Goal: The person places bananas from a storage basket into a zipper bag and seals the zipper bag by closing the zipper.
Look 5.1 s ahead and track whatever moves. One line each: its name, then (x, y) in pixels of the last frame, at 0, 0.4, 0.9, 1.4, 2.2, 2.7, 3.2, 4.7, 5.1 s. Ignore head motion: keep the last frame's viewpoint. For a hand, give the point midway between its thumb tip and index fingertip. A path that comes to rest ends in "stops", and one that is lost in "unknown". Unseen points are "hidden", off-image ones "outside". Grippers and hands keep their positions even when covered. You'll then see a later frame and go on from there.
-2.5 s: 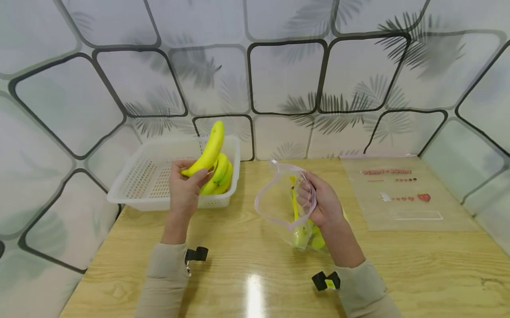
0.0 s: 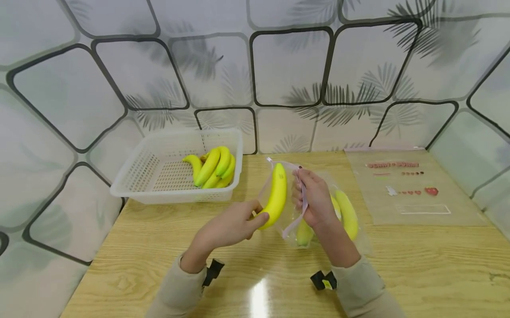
yellow banana: (277, 198) (270, 199) (262, 211) (272, 204) (284, 210) (286, 209) (293, 211) hidden hidden
clear zipper bag with bananas: (312, 208) (312, 209) (311, 208) (311, 207) (308, 208) (305, 207) (305, 207) (296, 174) (299, 182)
left hand: (266, 218) (253, 219) (242, 228) (254, 217) (260, 201) (262, 213) (266, 209) (259, 120) (268, 132)
right hand: (296, 172) (296, 172) (299, 171) (301, 169) (304, 168) (306, 168) (308, 167) (353, 142) (338, 149)

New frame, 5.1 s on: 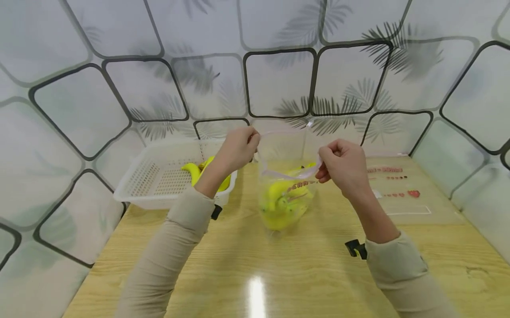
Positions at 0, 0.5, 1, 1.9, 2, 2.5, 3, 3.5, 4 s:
clear zipper bag with bananas: (287, 183) (287, 187) (289, 186) (283, 188) (283, 185) (288, 192) (286, 196) stops
left hand: (259, 139) (272, 172) (267, 173) (232, 159) (231, 157) (236, 157) (233, 162) (235, 169) (234, 174)
right hand: (320, 154) (320, 152) (326, 126) (336, 144) (339, 146) (347, 152) (348, 158) (336, 167) (338, 166)

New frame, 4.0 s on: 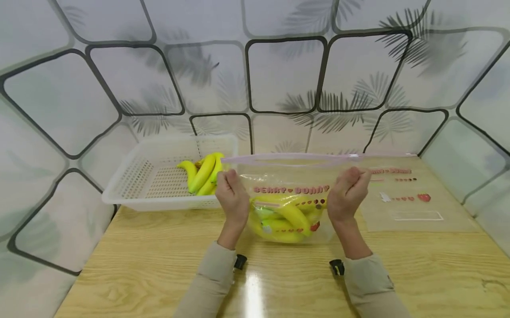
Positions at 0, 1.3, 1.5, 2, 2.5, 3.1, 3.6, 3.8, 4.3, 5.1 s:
left hand: (233, 176) (248, 164) (296, 169) (323, 175) (314, 172) (306, 170) (304, 171) (306, 172) (293, 165) (273, 162)
right hand: (350, 171) (351, 160) (344, 165) (326, 174) (332, 169) (342, 155) (330, 161) (328, 166) (325, 167) (331, 166)

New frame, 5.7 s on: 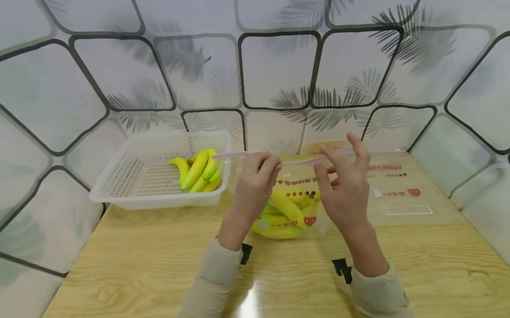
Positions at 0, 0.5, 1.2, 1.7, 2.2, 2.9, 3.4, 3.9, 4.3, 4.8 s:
clear zipper bag with bananas: (288, 195) (290, 197) (285, 196) (288, 197) (289, 197) (292, 201) (290, 193) (282, 185) (283, 191) (280, 186)
left hand: (282, 163) (287, 169) (267, 164) (251, 159) (241, 160) (268, 199) (268, 200) (260, 195) (263, 194) (265, 188)
right hand: (316, 158) (302, 171) (306, 171) (311, 169) (316, 166) (323, 164) (341, 154) (316, 186) (308, 196) (305, 192)

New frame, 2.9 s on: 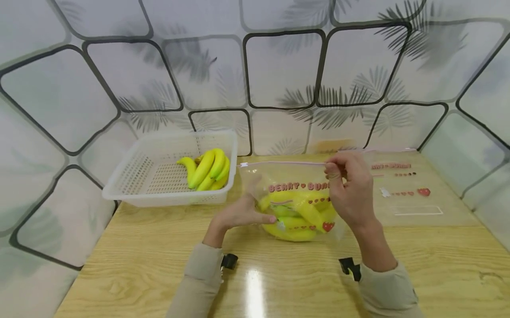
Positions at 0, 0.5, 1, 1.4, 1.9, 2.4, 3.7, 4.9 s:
clear zipper bag with bananas: (296, 200) (295, 192) (287, 184) (288, 189) (284, 185) stops
left hand: (273, 198) (273, 199) (265, 194) (268, 192) (270, 187) (264, 185) (262, 181) (259, 185)
right hand: (326, 164) (346, 153) (321, 185) (313, 195) (310, 191) (312, 188) (314, 178) (315, 181)

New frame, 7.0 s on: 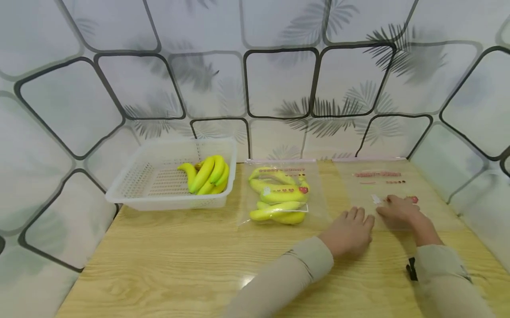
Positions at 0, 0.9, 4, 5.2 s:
left hand: (369, 230) (369, 237) (375, 245) (352, 215)

